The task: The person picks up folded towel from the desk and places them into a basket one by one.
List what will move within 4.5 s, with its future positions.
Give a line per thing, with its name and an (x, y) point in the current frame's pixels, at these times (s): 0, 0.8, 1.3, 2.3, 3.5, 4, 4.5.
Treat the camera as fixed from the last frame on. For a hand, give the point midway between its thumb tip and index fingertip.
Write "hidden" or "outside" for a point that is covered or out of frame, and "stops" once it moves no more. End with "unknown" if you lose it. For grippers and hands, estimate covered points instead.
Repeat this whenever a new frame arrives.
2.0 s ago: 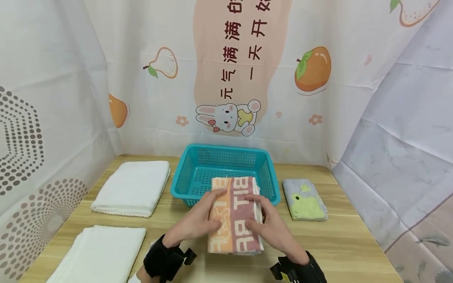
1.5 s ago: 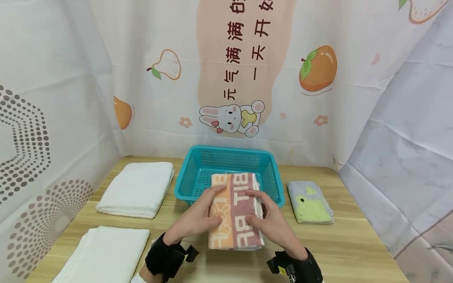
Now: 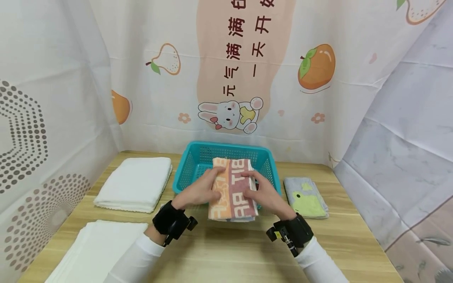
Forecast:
orange and mauve lettered towel: (231, 189) (230, 186) (230, 179) (230, 174) (231, 175) stops
left hand: (227, 181) (227, 178) (227, 173) (227, 168) (228, 174) (227, 176) unknown
right hand: (246, 184) (244, 179) (243, 174) (243, 173) (243, 180) stops

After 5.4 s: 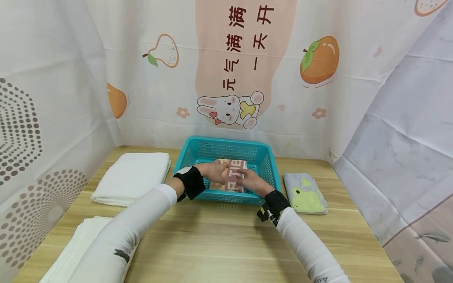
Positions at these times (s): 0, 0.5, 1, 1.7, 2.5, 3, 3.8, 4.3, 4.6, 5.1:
left hand: (232, 174) (234, 178) (235, 184) (228, 195) (224, 192) stops
right hand: (241, 177) (241, 176) (240, 174) (240, 174) (234, 174) (240, 191) (246, 197) (251, 196) (257, 196) (264, 195)

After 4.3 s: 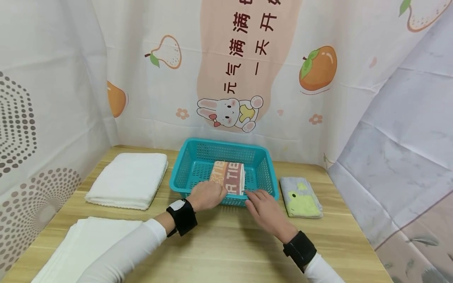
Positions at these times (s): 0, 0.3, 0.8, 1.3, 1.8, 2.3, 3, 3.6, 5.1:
right hand: (249, 198) (256, 198) (262, 197) (273, 198) (280, 198) (285, 200) (287, 201) (289, 202) (297, 201)

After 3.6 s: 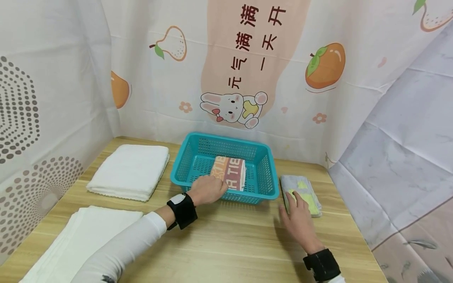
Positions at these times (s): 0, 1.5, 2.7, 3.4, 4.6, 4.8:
right hand: (289, 201) (297, 199) (300, 198) (301, 196) (304, 192) (304, 192)

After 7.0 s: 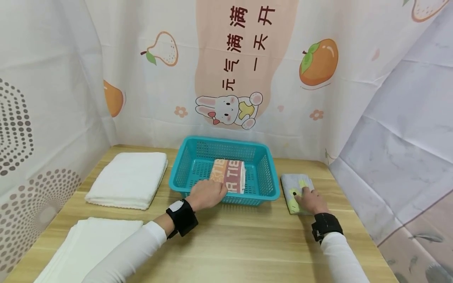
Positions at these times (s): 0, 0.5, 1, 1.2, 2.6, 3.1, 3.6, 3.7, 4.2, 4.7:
grey and yellow-green towel: (299, 193) (299, 193) (299, 193) (299, 194) (298, 200) (299, 207) (299, 210) (299, 211) stops
left hand: (222, 193) (222, 194) (223, 194) (222, 194) (222, 194) (224, 193) (229, 194) (230, 195) (232, 193) (228, 211)
right hand: (306, 194) (306, 194) (306, 195) (307, 195) (307, 203) (307, 209) (306, 212) (306, 212) (306, 215) (306, 216)

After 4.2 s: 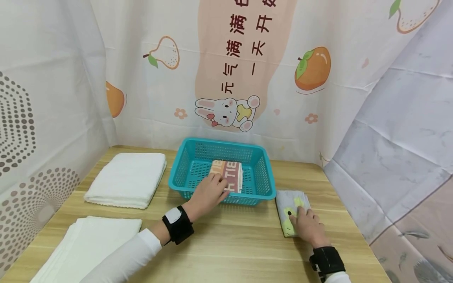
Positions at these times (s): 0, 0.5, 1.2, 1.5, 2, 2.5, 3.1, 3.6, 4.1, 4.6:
grey and yellow-green towel: (294, 211) (294, 213) (294, 215) (294, 216) (293, 218) (294, 222) (293, 226) (293, 227) (293, 230) (292, 232)
left hand: (230, 191) (226, 209) (215, 246) stops
right hand: (301, 214) (301, 215) (301, 217) (301, 218) (301, 221) (301, 225) (302, 229) (301, 231) (301, 234) (300, 236)

